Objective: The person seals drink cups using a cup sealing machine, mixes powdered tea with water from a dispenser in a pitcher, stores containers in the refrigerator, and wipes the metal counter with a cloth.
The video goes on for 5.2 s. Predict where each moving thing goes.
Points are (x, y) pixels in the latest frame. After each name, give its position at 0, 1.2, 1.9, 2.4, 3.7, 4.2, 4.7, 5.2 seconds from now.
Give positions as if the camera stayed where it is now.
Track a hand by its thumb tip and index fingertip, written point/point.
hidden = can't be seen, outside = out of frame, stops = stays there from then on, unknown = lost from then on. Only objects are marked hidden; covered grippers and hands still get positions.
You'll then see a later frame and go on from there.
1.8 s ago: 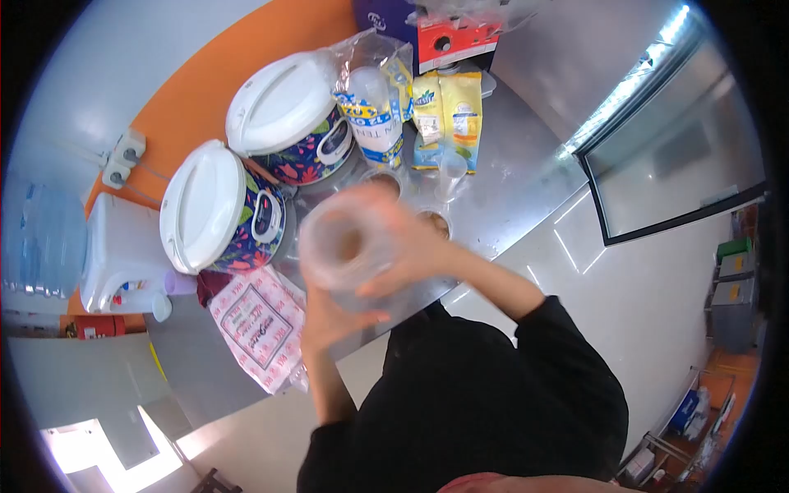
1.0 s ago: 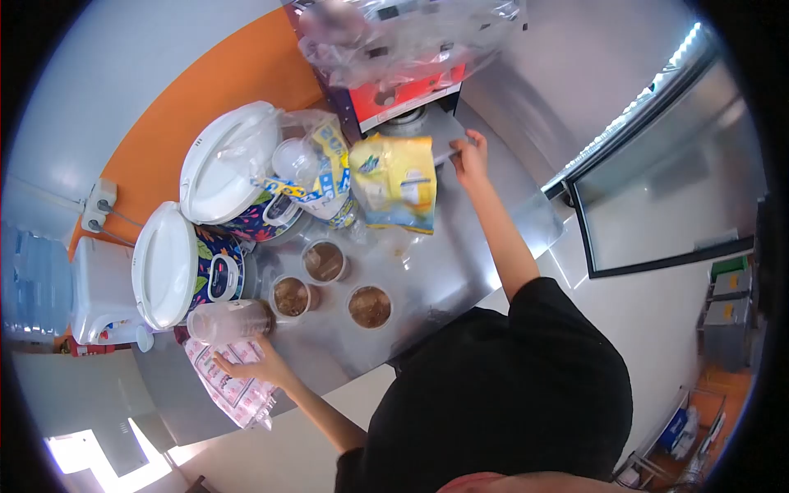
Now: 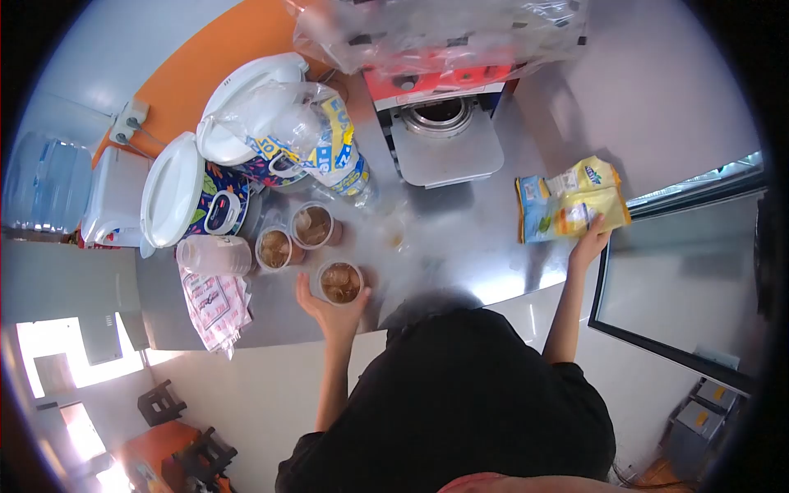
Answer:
yellow Nestea powder pouch: (571, 201) (545, 197) stops
plastic cup of iced tea: (339, 282) (430, 169) (442, 116) (446, 133) hidden (413, 170) hidden hidden
cup sealer's sliding metal tray: (446, 142) (446, 142) (446, 142) (446, 142) (421, 193) (426, 162) (435, 112) (433, 118)
clear sealing film with black marks: (438, 33) (438, 8) (439, 10) (453, 27) outside stops
left hand: (365, 293)/(308, 276) (466, 197)/(402, 139) (475, 131)/(422, 93) (466, 153)/(419, 121) (451, 246)/(438, 227) (450, 223)/(454, 219) (426, 127)/(439, 119) (431, 118)/(437, 113)
right hand: (601, 215)/(604, 211) (618, 21)/outside (545, 3)/outside (623, 25)/outside outside outside unknown

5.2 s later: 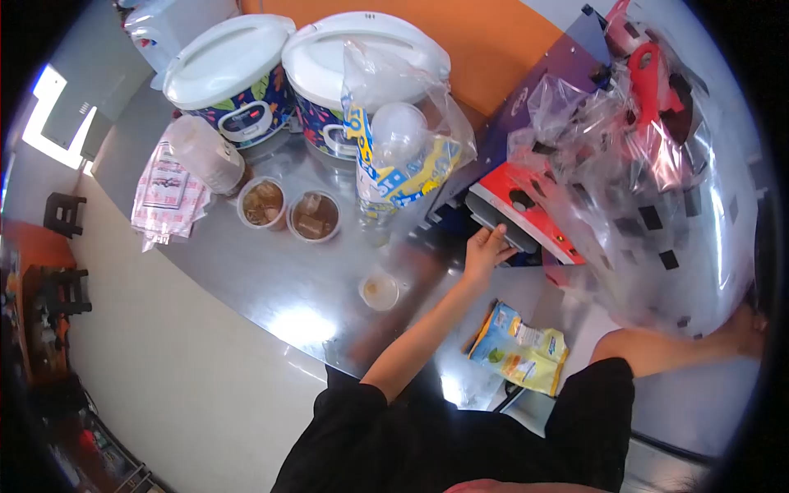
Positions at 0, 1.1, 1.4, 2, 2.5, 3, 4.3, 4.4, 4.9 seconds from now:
plastic cup of iced tea: hidden hidden hidden hidden (506, 259) (498, 257) (441, 420) (392, 412) (213, 258)
cup sealer's sliding metal tray: (498, 222) (493, 222) (491, 222) (499, 244) (477, 291) (470, 291) (480, 288) stops
cup sealer's lever handle: hidden (643, 366) (651, 346) (734, 144) hidden hidden hidden hidden hidden
left hand: (502, 226)/(508, 224) (502, 234)/(487, 218) (495, 229)/(480, 213) (504, 241)/(500, 247) (460, 323)/(457, 320) (446, 292)/(462, 279) (429, 429)/(447, 397) (392, 434)/(398, 383) (241, 267)/(212, 257)

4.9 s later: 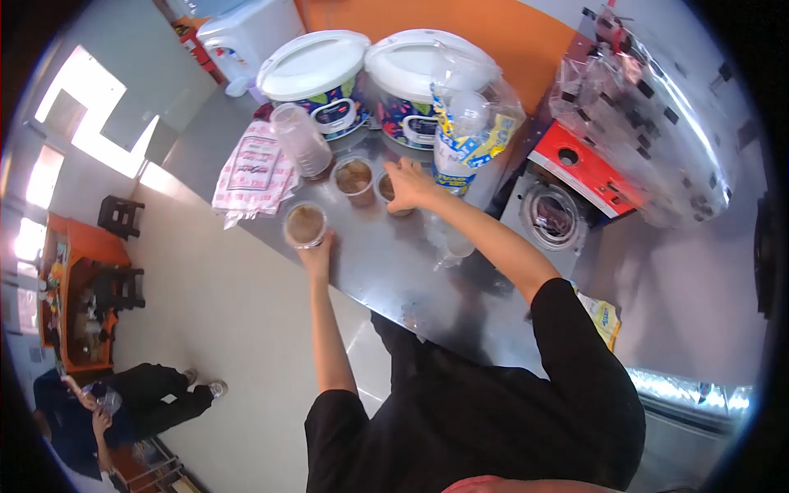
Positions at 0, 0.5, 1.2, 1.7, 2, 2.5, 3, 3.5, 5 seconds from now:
plastic cup of iced tea: (396, 191) (567, 239) (606, 327) (598, 327) (595, 331) (599, 280) (580, 209) hidden hidden
cup sealer's sliding metal tray: (545, 230) (545, 230) (545, 230) (545, 230) (545, 230) (545, 230) (545, 230) (545, 230) (545, 194)
clear sealing film with black marks: (651, 129) (651, 129) (638, 161) (627, 140) (631, 149) (647, 163) (661, 159) (636, 122) (636, 122)
left hand: (331, 233)/(303, 226) (505, 257)/(516, 238) (625, 141)/(625, 103) (673, 32)/(639, 9) (692, 78)/(669, 39) (648, 123)/(648, 90) (611, 153)/(624, 132) (575, 218)/(579, 205) (564, 221)/(567, 219)
right hand: (391, 215)/(383, 167) (574, 266)/(573, 184) (605, 348)/(625, 289) (594, 349)/(619, 291) (592, 350)/(616, 293) (593, 302)/(622, 238) (564, 221)/(603, 185) (541, 222)/(565, 185) unknown

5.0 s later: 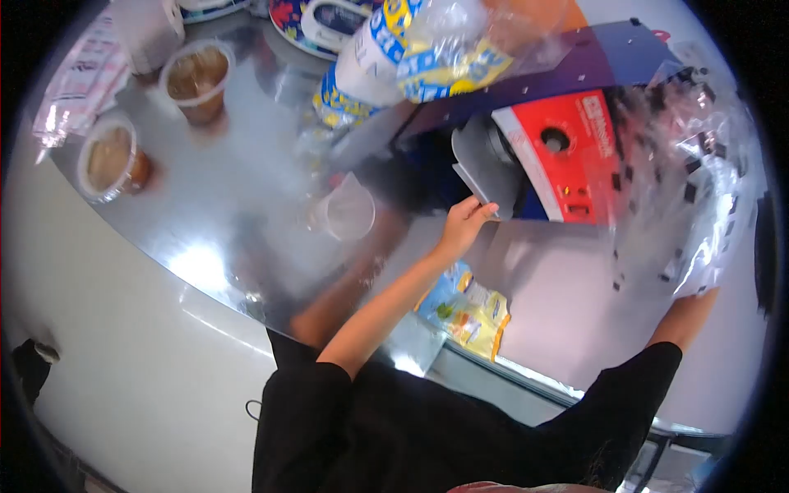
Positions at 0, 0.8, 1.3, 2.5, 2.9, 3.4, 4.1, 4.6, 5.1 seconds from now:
plastic cup of iced tea: hidden hidden hidden hidden (489, 202) (489, 202) (489, 202) (491, 198) (503, 219)
cup sealer's sliding metal tray: (486, 166) hidden hidden hidden (458, 234) (455, 221) stops
clear sealing film with black marks: (678, 185) (678, 185) (678, 185) (678, 185) (678, 185) (678, 185) (649, 177) (677, 174) (657, 172)
cup sealer's lever handle: hidden (637, 319) (690, 318) (683, 168) hidden hidden hidden hidden hidden
left hand: (497, 207)/(499, 204) (499, 191)/(495, 184) (489, 185)/(481, 184) (493, 194)/(486, 177) (454, 282)/(448, 266) (417, 216)/(426, 207) (428, 217)/(437, 207) (434, 212)/(443, 200) (441, 193)/(451, 184)
right hand: (747, 175)/(742, 173) (670, 351)/(661, 344) (662, 374)/(654, 367) (732, 191)/(729, 185) (539, 248)/(547, 244) (662, 304)/(664, 293) (611, 259)/(618, 245) (723, 229)/(739, 210) (487, 254)/(544, 213)

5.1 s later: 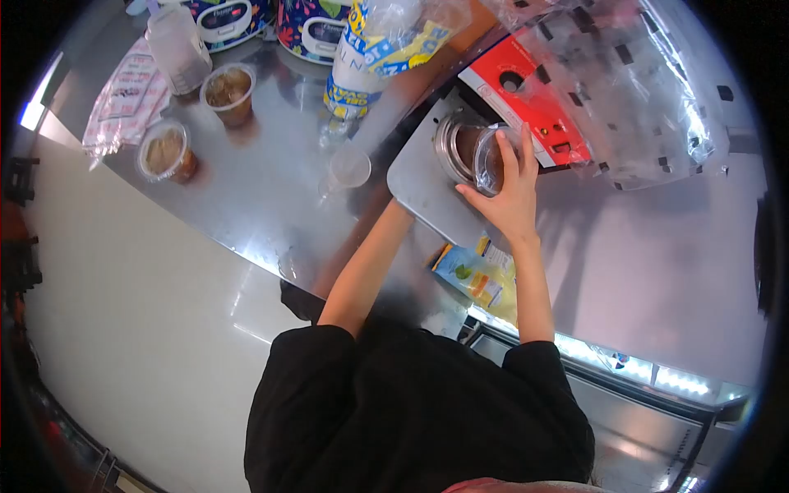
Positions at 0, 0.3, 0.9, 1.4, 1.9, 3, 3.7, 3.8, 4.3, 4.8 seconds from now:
plastic cup of iced tea: (486, 159) (513, 186) (212, 171) stops
plastic cup of iced tea: (229, 94) (229, 94) (229, 94) (225, 87) (484, 116) (514, 138) stops
cup sealer's sliding metal tray: (441, 173) (441, 173) (441, 173) (441, 173) (443, 185) (464, 160) (476, 135) (468, 140) (480, 148) (475, 156)
cup sealer's lever handle: hidden hidden hidden hidden hidden hidden (732, 191) (685, 219) (625, 254) (634, 244)
left hand: (435, 154)/(446, 147) (434, 218)/(447, 205) (173, 228)/(125, 214) (253, 264)/(238, 233) (451, 225)/(447, 213) (462, 205)/(454, 183) (489, 149)/(484, 142) (483, 152)/(479, 141) (493, 141)/(489, 136) (492, 132)/(488, 128)
right hand: (467, 183)/(501, 131) (540, 213)/(549, 165) (211, 218)/(199, 162) (209, 114)/(213, 68) (480, 152)/(493, 72) unknown

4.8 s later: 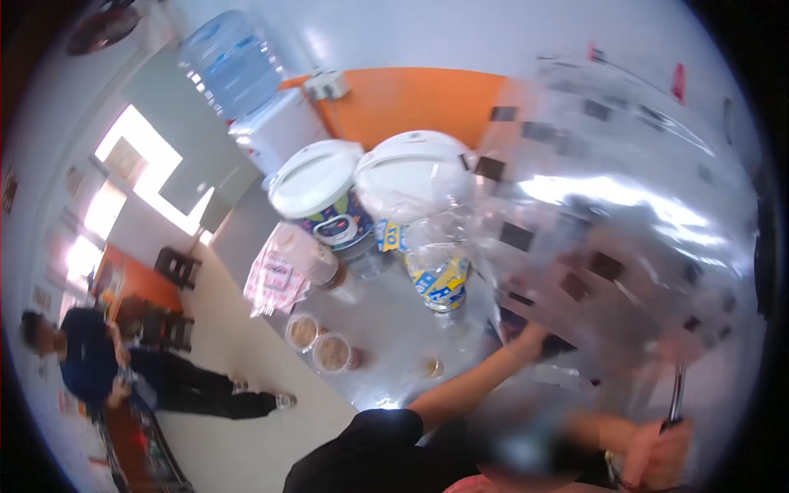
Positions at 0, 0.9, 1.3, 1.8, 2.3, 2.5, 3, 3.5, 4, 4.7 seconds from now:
translucent plastic shaker bottle: (307, 256) (307, 256) (307, 256) (307, 256) (307, 256) (307, 256) (307, 256) (307, 256) (311, 260) (274, 367)
plastic cup of iced tea: (538, 339) (538, 339) (533, 347) (537, 345) (418, 442) (376, 401) (366, 370) stops
cup sealer's sliding metal tray: (539, 340) (520, 363) stops
left hand: (559, 308)/(560, 300) (508, 389)/(505, 376) (475, 383)/(497, 376) (481, 380)/(501, 366) (374, 422)/(398, 419) (337, 419)/(352, 407) (352, 414)/(331, 399) (359, 462)/(366, 463) (305, 241)/(283, 229) (217, 420)/(199, 360)
right hand: (660, 482)/(659, 465) (650, 350)/(657, 334) (527, 361)/(564, 332) (525, 364)/(555, 333) (431, 440)/(423, 412) (364, 421)/(355, 395) (356, 406)/(358, 376) (512, 476)/(509, 470) outside/(535, 492) (544, 481)/(554, 479)

